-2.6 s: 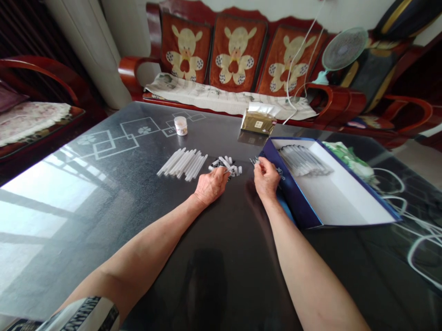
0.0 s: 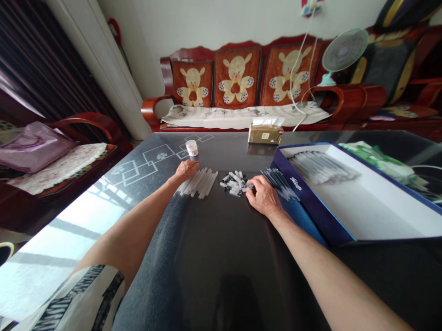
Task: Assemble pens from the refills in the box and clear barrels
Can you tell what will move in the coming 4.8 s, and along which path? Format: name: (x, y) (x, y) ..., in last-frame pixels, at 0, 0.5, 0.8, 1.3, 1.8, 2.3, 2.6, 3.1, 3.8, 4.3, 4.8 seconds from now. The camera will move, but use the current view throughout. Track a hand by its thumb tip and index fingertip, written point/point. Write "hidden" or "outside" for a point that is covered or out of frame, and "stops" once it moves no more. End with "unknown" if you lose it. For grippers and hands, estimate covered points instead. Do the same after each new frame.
clear plastic pen: hidden hidden hidden hidden hidden hidden hidden hidden (307, 151) (255, 175) (249, 179)
right hand: (249, 188)/(248, 185) (250, 188)/(248, 185) (250, 188)/(248, 185) (251, 188)/(248, 186) (251, 188)/(248, 186) (251, 187)/(247, 185) (292, 156)/(285, 153) unknown

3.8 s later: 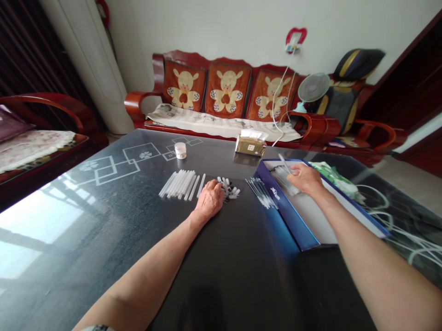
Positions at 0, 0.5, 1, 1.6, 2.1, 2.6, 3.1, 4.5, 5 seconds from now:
clear plastic pen: (286, 165) (243, 183) (236, 186) (216, 189) stops
left hand: (222, 191)/(224, 185) (236, 200)/(235, 185) (226, 190)/(230, 185) (230, 193)/(233, 186) (233, 193)/(230, 191) (232, 192)/(227, 192) stops
right hand: (289, 178)/(287, 171) (236, 188)/(242, 178) (256, 183)/(253, 180) (238, 188)/(234, 192) (236, 188)/(234, 195) (236, 191)/(233, 188) stops

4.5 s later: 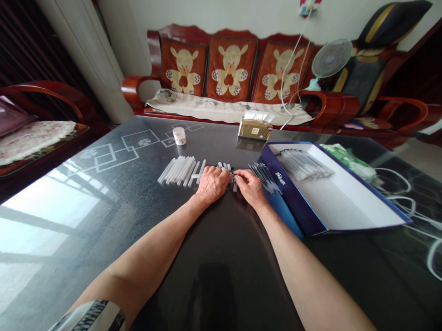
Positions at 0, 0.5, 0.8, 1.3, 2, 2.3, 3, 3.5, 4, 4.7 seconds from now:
clear plastic pen: (212, 175) (212, 175) (211, 175) (210, 175) (213, 172) (213, 173) (208, 172) (222, 155) (209, 154) (232, 168)
thin pen refill: hidden hidden hidden hidden (235, 175) (237, 175) (233, 176) (257, 168) (261, 170) hidden
left hand: (231, 176)/(226, 177) (231, 177)/(226, 177) (231, 177)/(226, 177) (228, 174)/(225, 175) (228, 176)/(232, 172) (232, 179)/(236, 173) (229, 177)/(228, 175) (229, 175)/(237, 173) (202, 151)/(200, 148) (223, 172)/(228, 168)
right hand: (236, 176)/(234, 174) (237, 175)/(234, 176) (238, 173)/(235, 176) (237, 182)/(234, 176) (239, 176)/(237, 177) (239, 177)/(238, 179) (236, 178)/(230, 175) (258, 173)/(256, 169) (264, 170)/(262, 171) (248, 159)/(250, 163)

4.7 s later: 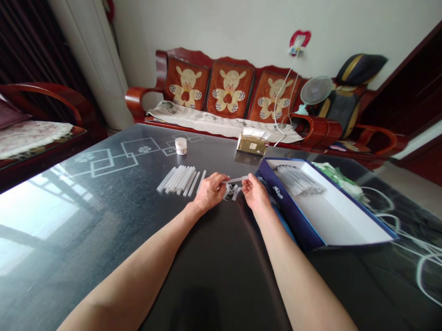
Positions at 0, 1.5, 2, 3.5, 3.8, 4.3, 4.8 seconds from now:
clear plastic pen: (233, 180) (226, 185) (221, 181) (203, 179) (203, 178) (206, 180) (200, 182)
left hand: (225, 184)/(229, 180) (231, 189)/(229, 192) (223, 181)/(222, 183) (211, 181)/(209, 183) (208, 183)/(209, 186) (218, 182)/(219, 181) (222, 183)/(222, 183)

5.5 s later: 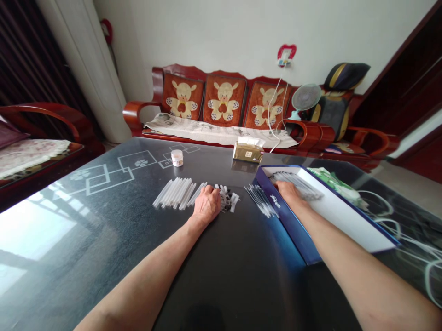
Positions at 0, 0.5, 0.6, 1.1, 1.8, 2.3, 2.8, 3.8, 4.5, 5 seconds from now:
clear plastic pen: hidden (279, 181) (283, 169) (239, 187) (226, 193) (212, 195) stops
left hand: (219, 194)/(220, 194) (219, 194)/(220, 193) (218, 194)/(220, 192) (238, 208)/(237, 191) (225, 194)/(227, 190) (229, 196)/(227, 194) stops

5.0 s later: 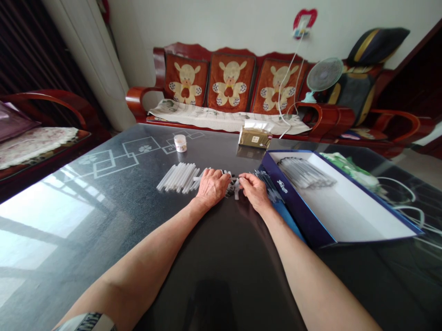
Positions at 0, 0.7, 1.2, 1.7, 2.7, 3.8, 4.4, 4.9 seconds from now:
clear plastic pen: (214, 178) (213, 179) (207, 179) (208, 177) (227, 170) (237, 177) (229, 178) (231, 180)
thin pen refill: hidden (234, 179) (242, 178) (234, 179) (262, 180) hidden hidden hidden
left hand: (230, 179)/(228, 178) (231, 180)/(228, 180) (231, 180)/(227, 179) (230, 181)/(230, 177) (228, 180)/(238, 177) (236, 183)/(235, 177) (236, 181)/(232, 182) (236, 183)/(233, 187)
right hand: (240, 178)/(239, 177) (239, 180)/(236, 180) (253, 176)/(251, 177) (236, 182)/(231, 180) (258, 183)/(255, 182) (248, 171)/(250, 166) (241, 171)/(242, 173) (245, 171)/(243, 172)

